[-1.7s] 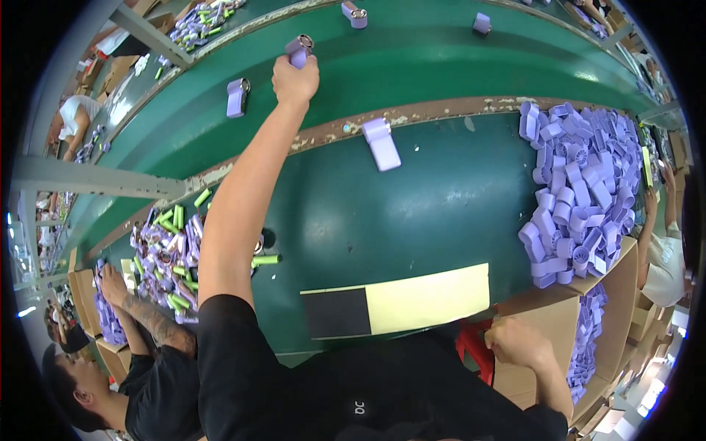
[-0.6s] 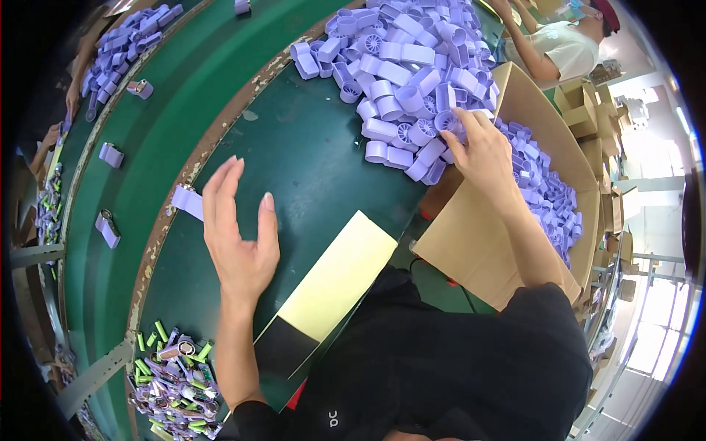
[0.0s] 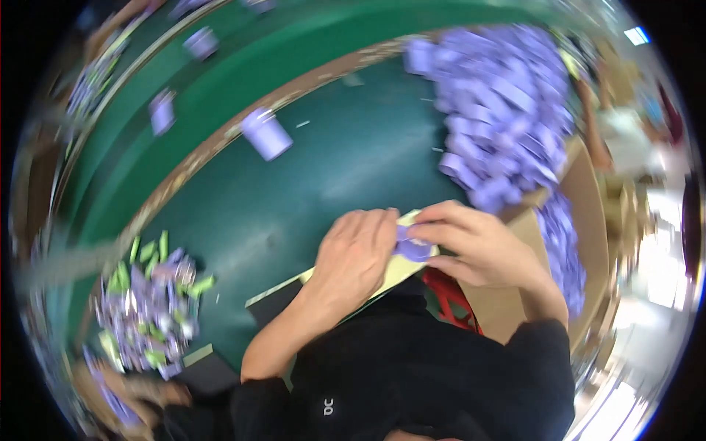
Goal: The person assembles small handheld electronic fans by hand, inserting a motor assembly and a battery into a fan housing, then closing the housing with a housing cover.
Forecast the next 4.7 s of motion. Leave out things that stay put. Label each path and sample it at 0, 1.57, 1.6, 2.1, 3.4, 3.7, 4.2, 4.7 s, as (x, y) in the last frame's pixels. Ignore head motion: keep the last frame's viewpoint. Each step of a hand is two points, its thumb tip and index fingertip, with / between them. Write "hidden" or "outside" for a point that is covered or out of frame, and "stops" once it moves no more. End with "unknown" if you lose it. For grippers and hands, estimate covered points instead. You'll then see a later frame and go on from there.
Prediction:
purple fan housing: (410, 243) (165, 369) (166, 366) (186, 283) (267, 215) (269, 212) (308, 214) (326, 229)
purple cover with fan motor assembly: hidden (176, 251) (180, 247) (257, 214) (344, 224) (389, 222) (363, 241) (340, 195)
green wired battery: hidden (192, 280) (192, 279) (234, 227) (324, 235) (347, 231) (332, 275) (319, 253)
left hand: (387, 244)/(394, 211) (178, 356)/(163, 350) (181, 354)/(165, 346) (174, 304)/(186, 261) (259, 223)/(270, 201) (264, 212)/(277, 200) (289, 207)/(315, 205) (302, 226)/(342, 215)
right hand: (436, 256)/(422, 234) (186, 257)/(177, 239) (188, 252)/(179, 235) (265, 224)/(246, 209) (382, 232)/(343, 203) (410, 201)/(367, 196) (362, 243)/(351, 242) (350, 188)/(331, 194)

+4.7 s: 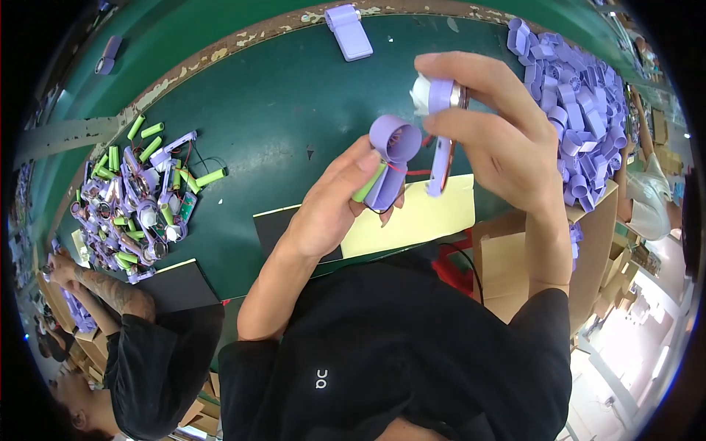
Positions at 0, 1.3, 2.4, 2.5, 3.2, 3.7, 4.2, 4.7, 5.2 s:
purple fan housing: (392, 158) (393, 155) (394, 151) (395, 152) (400, 156) (390, 152) (387, 152) (382, 149) (366, 142)
purple cover with fan motor assembly: (441, 123) (435, 104) (476, 126) (477, 129) (449, 103) (434, 97) (422, 97) (416, 112) (416, 151)
green wired battery: (370, 182) (389, 174) (400, 172) (405, 176) (396, 184) (394, 179) (387, 172) (377, 166) (363, 160)
left hand: (370, 143)/(409, 148) (387, 194)/(380, 115) (389, 191)/(378, 104) (387, 189)/(380, 106) (392, 200)/(387, 106) (395, 199)/(372, 106) (396, 185)/(372, 102) (390, 178)/(363, 100) (369, 169)/(346, 94)
right hand: (449, 121)/(438, 117) (440, 96)/(422, 93) (471, 104)/(463, 110) (473, 105)/(465, 111) (466, 87)/(441, 85) (460, 74)/(419, 80) (444, 73)/(410, 80) (432, 95)/(406, 97) (429, 169)/(424, 138)

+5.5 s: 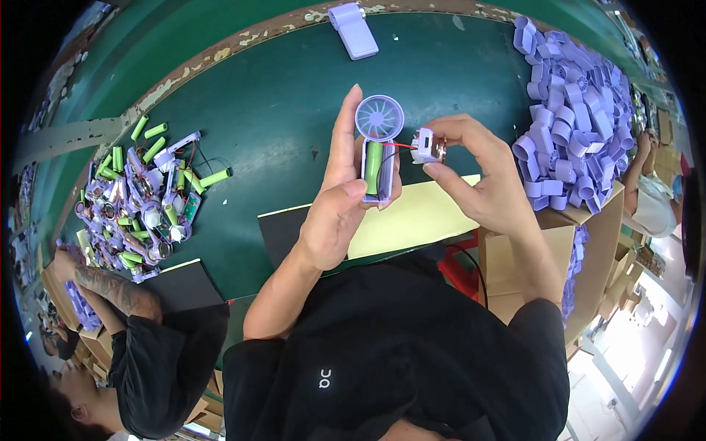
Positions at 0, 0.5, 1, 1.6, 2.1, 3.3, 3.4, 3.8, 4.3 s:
purple fan housing: (378, 139) (388, 145) (384, 143) (391, 152) (381, 144) (353, 144) (358, 144) (358, 141) (369, 143)
purple cover with fan motor assembly: (428, 147) (433, 153) (487, 182) (488, 188) (478, 166) (438, 143) (438, 143) (427, 137) (414, 125)
green wired battery: (373, 166) (386, 172) (410, 156) (411, 196) (396, 166) (377, 152) (383, 154) (390, 175) (371, 170)
left hand: (369, 182)/(354, 91) (384, 206)/(356, 98) (361, 186)/(365, 97) (364, 172)/(371, 105) (386, 185)/(369, 99) (375, 173)/(310, 107) (382, 179)/(326, 105) (367, 187)/(324, 91) (363, 190)/(349, 93)
right hand: (433, 169)/(428, 136) (423, 175)/(430, 156) (471, 188)/(455, 156) (471, 226)/(448, 174) (459, 180)/(421, 140) (419, 147)/(420, 118) (417, 151)/(420, 118) (409, 154)/(409, 116) (389, 144)/(392, 104)

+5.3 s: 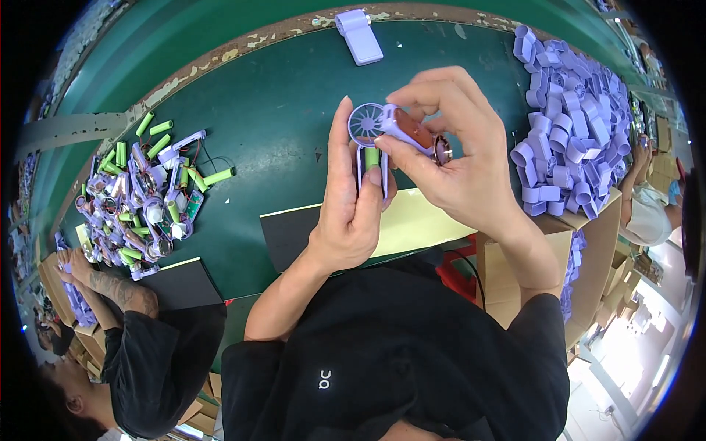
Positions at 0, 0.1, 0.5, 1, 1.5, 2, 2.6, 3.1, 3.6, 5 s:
purple fan housing: (368, 143) (372, 143) (299, 124) (280, 141) (287, 111) (292, 126) (306, 126) (305, 135) (332, 116) (341, 113)
purple cover with fan motor assembly: (413, 132) (412, 135) (334, 113) (304, 121) (311, 97) (315, 109) (328, 110) (327, 119) (357, 93) hidden
green wired battery: (372, 159) (373, 158) (305, 135) (288, 150) (294, 121) (297, 136) (309, 139) (309, 148) (335, 133) hidden
yellow sheet with black foam pads: (382, 226) (382, 226) (382, 226) (364, 227) (392, 145) (395, 136) (390, 138) (410, 138) (402, 131) (402, 131)
small black foam pad: hidden hidden hidden hidden hidden hidden hidden (358, 135) (390, 148) (352, 145)
left hand: (372, 169)/(347, 102) (373, 169)/(349, 103) (312, 150)/(287, 93) (294, 156)/(258, 112) (299, 127)/(264, 86) (305, 141)/(267, 104) (313, 144)/(277, 102) (317, 156)/(278, 109) (338, 149)/(300, 91) (353, 162)/(313, 85)
right hand: (393, 137)/(399, 93) (398, 142)/(407, 99) (429, 207)/(428, 190) (369, 258)/(357, 202) (390, 151)/(370, 116) (358, 139)/(363, 112) (363, 135)/(361, 120) (360, 139)/(365, 133) (401, 149)/(405, 139) (368, 141)/(368, 143)

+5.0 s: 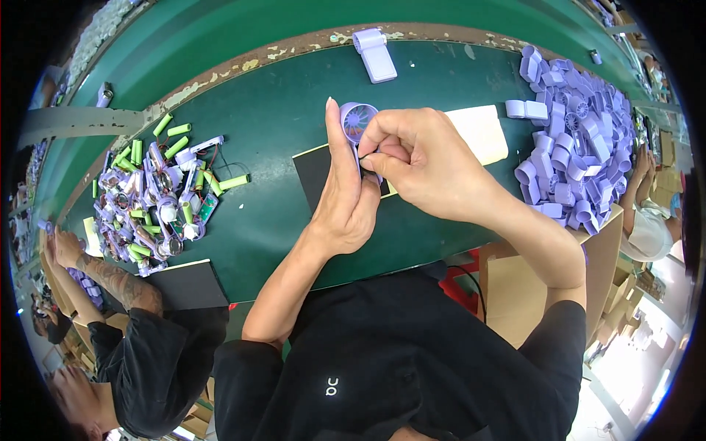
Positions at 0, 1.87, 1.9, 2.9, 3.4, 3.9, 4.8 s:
purple fan housing: (356, 130) (375, 161) (378, 161) (380, 156) (379, 161) (385, 164) (413, 183)
purple cover with fan motor assembly: hidden (406, 162) (409, 163) (415, 167) (407, 165) (408, 160) (426, 193)
small black foam pad: (366, 161) (385, 182) (387, 183) hidden hidden hidden hidden
left hand: (366, 177)/(332, 102) (376, 175)/(365, 122) (378, 174)/(368, 123) (370, 179)/(364, 123) (388, 174)/(371, 121) (397, 187)/(372, 118) (415, 194)/(418, 180)
right hand: (382, 158)/(382, 160) (415, 152)/(410, 134) (412, 150)/(403, 143) (421, 174)/(431, 126) (407, 172)/(416, 131) (406, 164)/(411, 130) (429, 119)/(417, 149)

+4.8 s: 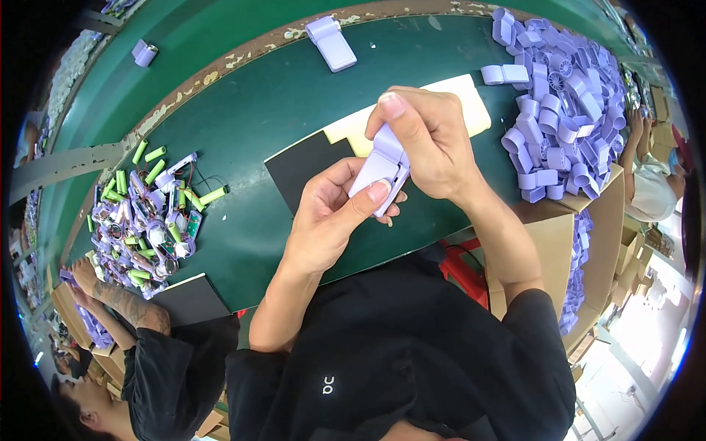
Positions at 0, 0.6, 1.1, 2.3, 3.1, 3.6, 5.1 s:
purple fan housing: (378, 171) (388, 177) (379, 166) (187, 22) (177, 0) (177, 0) hidden
purple cover with fan motor assembly: (397, 179) (403, 177) (389, 165) (195, 12) outside hidden hidden
assembled purple handheld fan: (331, 44) (331, 44) (331, 44) (331, 44) (330, 27) outside outside
left hand: (384, 182)/(390, 166) (405, 198)/(384, 159) (394, 184)/(388, 159) (201, 30)/(207, 35) (181, 21)/(151, 21) (150, 241)/(123, 238) (336, 115)/(340, 137)
right hand: (383, 100)/(381, 134) (384, 105)/(403, 130) (361, 99)/(389, 132) (390, 127)/(395, 127) (340, 61)/(365, 52) outside (385, 176)/(376, 147)

